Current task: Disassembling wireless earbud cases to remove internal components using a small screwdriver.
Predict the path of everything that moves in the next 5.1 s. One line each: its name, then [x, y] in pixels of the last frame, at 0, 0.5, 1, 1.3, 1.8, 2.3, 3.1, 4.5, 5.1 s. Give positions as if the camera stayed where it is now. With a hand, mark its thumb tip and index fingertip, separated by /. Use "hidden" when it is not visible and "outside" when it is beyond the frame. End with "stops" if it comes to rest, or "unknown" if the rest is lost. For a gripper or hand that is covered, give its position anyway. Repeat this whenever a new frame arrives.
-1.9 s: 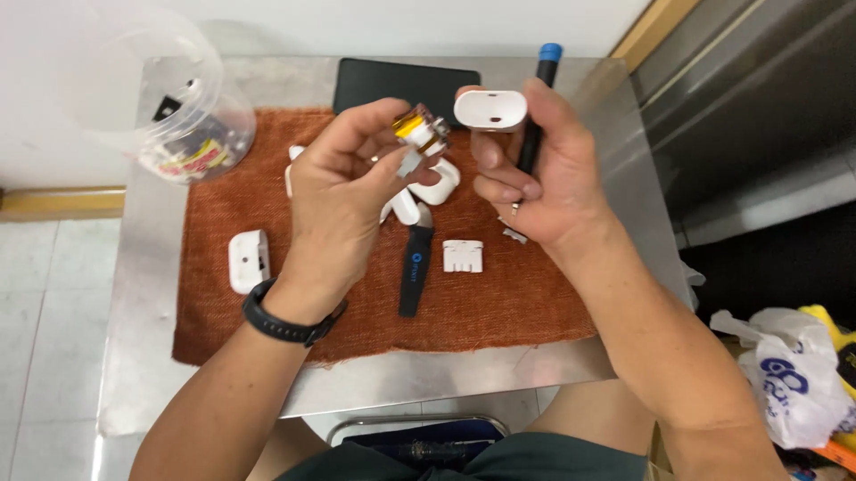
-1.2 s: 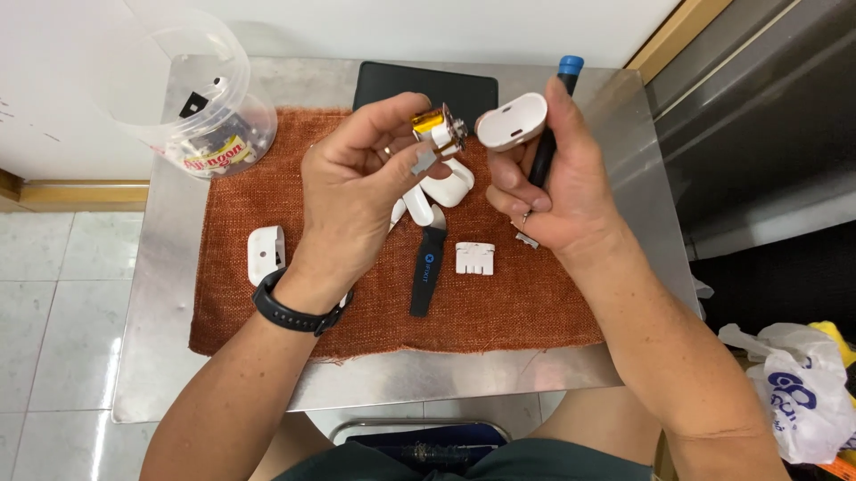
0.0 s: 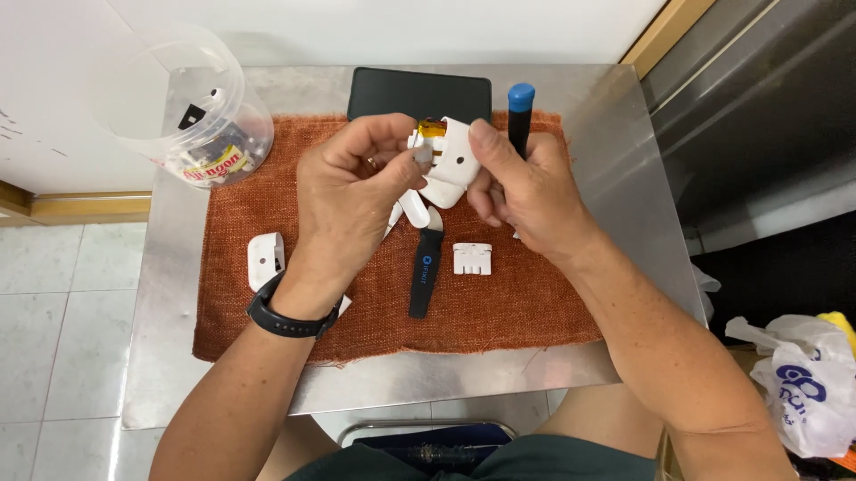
black screwdriver with blue cap: [519, 127] [524, 123] [529, 122] [532, 125] [526, 132] [529, 133] [535, 138] [637, 194] [575, 212]
white earbud case shell: [457, 152] [458, 150] [461, 143] [458, 144] [436, 149] [436, 157] [440, 164] [432, 158] [439, 164]
battery and circuit assembly with yellow tape: [428, 143] [439, 145] [444, 136] hidden hidden hidden hidden hidden hidden
left hand: [428, 154]/[425, 133] [430, 154]/[426, 132] [444, 165]/[445, 157] [444, 166]/[447, 140] [411, 135]/[436, 151] [413, 139]/[444, 151] [419, 144]/[449, 151] [414, 136]/[430, 151] [422, 139]/[438, 159]
right hand: [475, 128]/[473, 190] [478, 126]/[461, 176] [489, 121]/[449, 159] [487, 129]/[446, 173] [464, 148]/[440, 169] [454, 155]/[443, 171] [459, 162]/[449, 172] [635, 168]/[520, 177] [496, 181]/[480, 179]

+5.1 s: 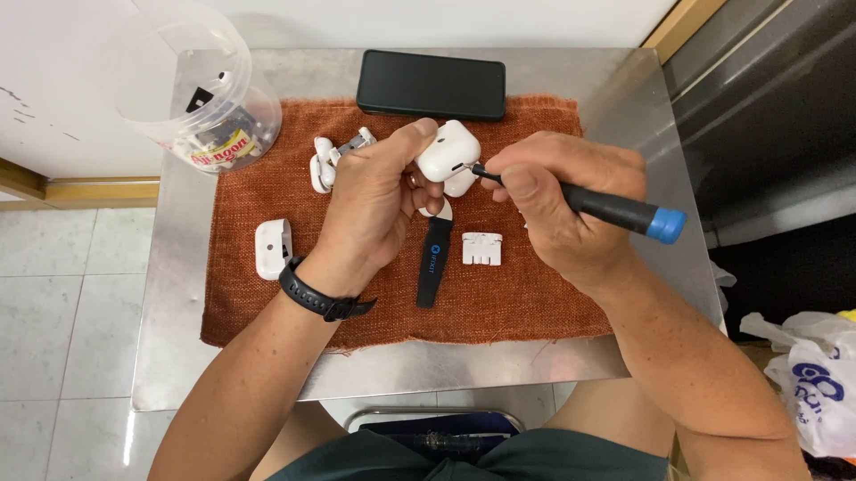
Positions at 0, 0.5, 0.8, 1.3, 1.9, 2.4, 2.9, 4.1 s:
black screwdriver with blue cap: [591, 203] [581, 184] [576, 175] [614, 162] [654, 149] [613, 163] [608, 162] [597, 190]
white earbud case shell: [448, 151] [455, 152] [516, 175] [554, 154] [592, 133] [549, 149] [541, 167] [550, 156]
battery and circuit assembly with yellow tape: hidden hidden [511, 172] [552, 152] [593, 131] [565, 150] [540, 167] [550, 157]
white slotted inner case insert: [481, 249] [481, 249] [481, 249] [481, 249] [481, 249] [481, 249] [459, 167] [494, 170]
small white hinge strip: [536, 231] [536, 231] [536, 231] [536, 231] [536, 258] stops
left hand: [430, 124]/[447, 146] [431, 129]/[436, 161] [505, 176]/[504, 168] [520, 214]/[518, 237] [536, 268]/[517, 266] [475, 246]/[489, 207] [468, 193]/[486, 152] [505, 174]/[518, 129]
right hand: [508, 168]/[490, 167] [542, 137]/[539, 174] [494, 220]/[500, 193] [584, 140]/[606, 147] [567, 155]/[586, 137] [542, 158]/[566, 161] [527, 189]/[547, 140] [542, 159]/[565, 136]

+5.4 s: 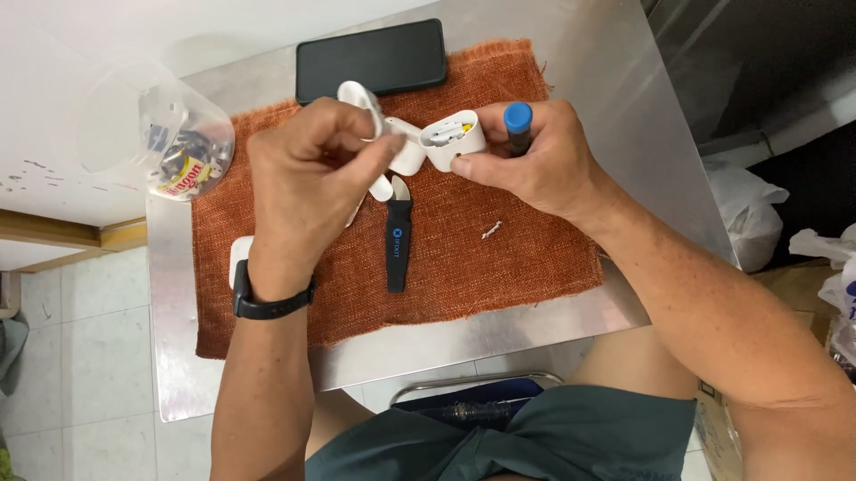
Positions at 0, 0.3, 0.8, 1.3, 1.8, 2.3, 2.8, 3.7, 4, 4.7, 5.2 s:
black screwdriver with blue cap: [518, 130] [522, 128] [517, 149] [513, 150] [519, 148] [526, 148] [530, 153] [516, 156] [521, 143] [517, 130] [521, 138]
white earbud case shell: [452, 140] [455, 154] [459, 183] [455, 180] [457, 181] [461, 174] [460, 165] [456, 167] [450, 164] [447, 151] [452, 156]
battery and circuit assembly with yellow tape: [449, 132] [446, 143] [449, 152] [453, 160] [456, 169] [453, 165] hidden hidden hidden hidden hidden
white slotted inner case insert: [361, 110] [396, 142] [425, 159] [423, 159] [425, 162] [427, 162] [407, 175] [428, 155] [438, 132] [440, 124] [447, 135]
left hand: [394, 127]/[378, 153] [386, 160]/[364, 189] [407, 171]/[407, 126] [402, 169]/[409, 118] [408, 177]/[409, 111] [432, 188]/[422, 177] [419, 196]/[401, 175] [432, 188]/[420, 141] [412, 153]/[417, 113] [470, 192]/[445, 106] [471, 193]/[461, 120]
right hand: [453, 163]/[445, 131] [459, 175]/[446, 160] [464, 200]/[445, 181] [460, 197]/[441, 178] [460, 206]/[440, 163] [458, 202]/[445, 171] [457, 181]/[449, 142] [448, 196]/[439, 162] [458, 177]/[441, 165] [457, 161]/[462, 182] [460, 170]/[461, 183]

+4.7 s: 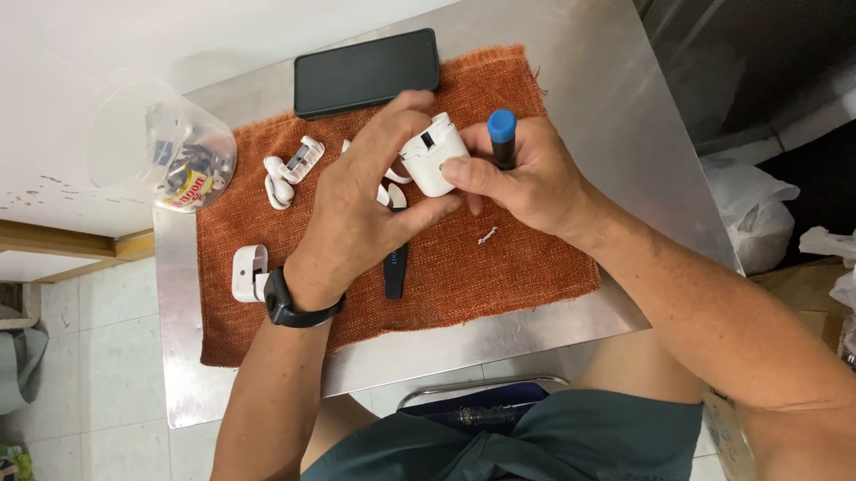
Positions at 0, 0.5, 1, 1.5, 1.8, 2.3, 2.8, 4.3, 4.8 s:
black screwdriver with blue cap: [503, 139] [507, 147] [511, 147] [515, 125] [517, 112] [491, 148] [493, 147] [522, 187] [500, 178]
white earbud case shell: [436, 162] [441, 166] [446, 173] [473, 106] [450, 134] [445, 161] [438, 166] [459, 124] [437, 140]
small white hinge strip: [487, 237] [487, 237] [487, 237] [501, 247] [396, 152] [421, 163] [408, 151] [429, 237] [429, 237]
left hand: [461, 201]/[431, 118] [462, 201]/[448, 131] [465, 190]/[456, 137] [491, 251]/[481, 262] [397, 164]/[392, 177] [417, 173]/[413, 167] [404, 157]/[409, 146] [415, 162]/[411, 134] [429, 180]/[413, 117]
right hand: [445, 171]/[452, 191] [448, 180]/[451, 192] [445, 192]/[439, 177] [482, 100]/[493, 122] [457, 153]/[460, 157] [438, 182]/[442, 177] [442, 184]/[436, 169] [477, 125]/[480, 107] [434, 188]/[452, 93]

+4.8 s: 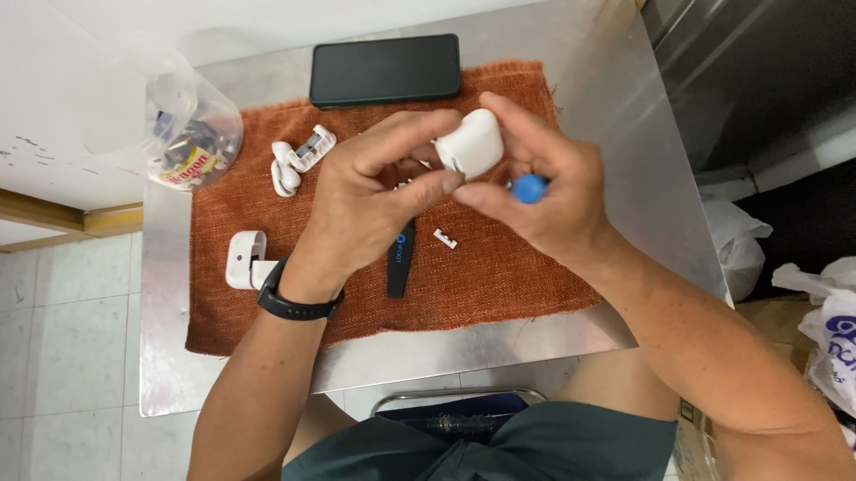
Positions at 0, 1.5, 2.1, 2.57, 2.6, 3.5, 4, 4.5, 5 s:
black screwdriver with blue cap: [527, 188] [531, 132] [555, 142] [577, 112] [573, 114] [542, 147] [526, 178] [512, 178] [527, 197]
white earbud case shell: [471, 144] [466, 138] [474, 141] [512, 107] [509, 109] [474, 150] [466, 182] [463, 173] [479, 147]
white slotted inner case insert: hidden hidden hidden hidden hidden [474, 142] [474, 149] [473, 155] [473, 162]
small white hinge strip: [444, 238] [444, 238] [444, 238] [443, 216] [443, 214] [440, 161] [445, 159] [439, 168] hidden
left hand: [458, 184]/[455, 119] [472, 178]/[461, 114] [424, 187]/[402, 194] [440, 229]/[430, 239] [439, 226]/[432, 237] [439, 174]/[441, 126] [438, 170]/[440, 146] [434, 175]/[460, 152] [397, 136]/[415, 112]
right hand: [459, 191]/[490, 101] [480, 156]/[469, 160] [486, 137]/[510, 141] [505, 132]/[509, 110] [500, 138]/[500, 97] [470, 177]/[471, 124] [472, 198]/[448, 162] [456, 197]/[448, 142] [500, 152]/[481, 137]

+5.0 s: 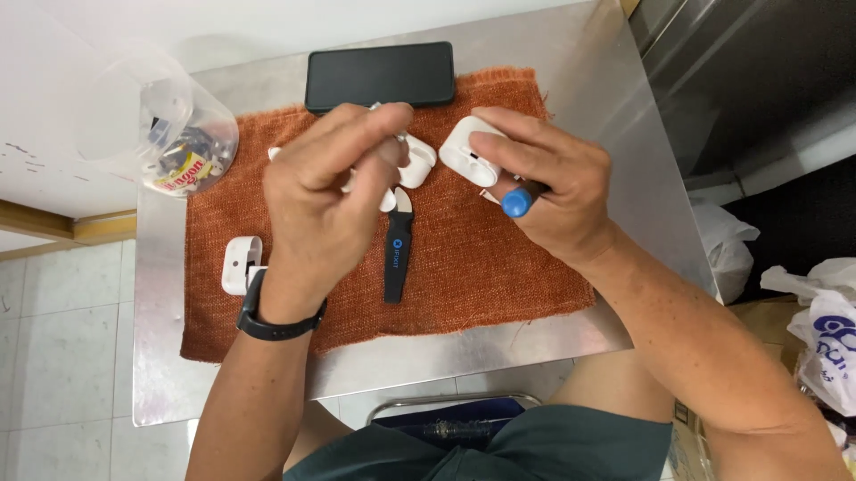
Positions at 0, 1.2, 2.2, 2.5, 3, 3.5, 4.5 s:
black screwdriver with blue cap: [522, 199] [577, 134] [542, 130] [520, 148] [594, 90] [608, 83] [549, 137]
white earbud case shell: [473, 150] [520, 101] [482, 125] [456, 153] [521, 92] [539, 82] [480, 135]
white slotted inner case insert: [468, 164] hidden [484, 118] [456, 139] hidden hidden hidden
smooth white oval case lid: [374, 178] [374, 178] [386, 141] [391, 126] [278, 115] [397, 240] [397, 240]
left hand: [393, 139]/[411, 115] [480, 246]/[487, 247] [368, 190]/[382, 187] [392, 166]/[391, 73] [293, 110]/[234, 148] [221, 158]/[214, 169] [263, 201]/[276, 202]
right hand: [495, 155]/[476, 140] [514, 122]/[537, 61] [470, 150]/[486, 113] [458, 174]/[449, 139] [522, 99]/[569, 96] [541, 79]/[567, 113] [478, 153]/[470, 131]

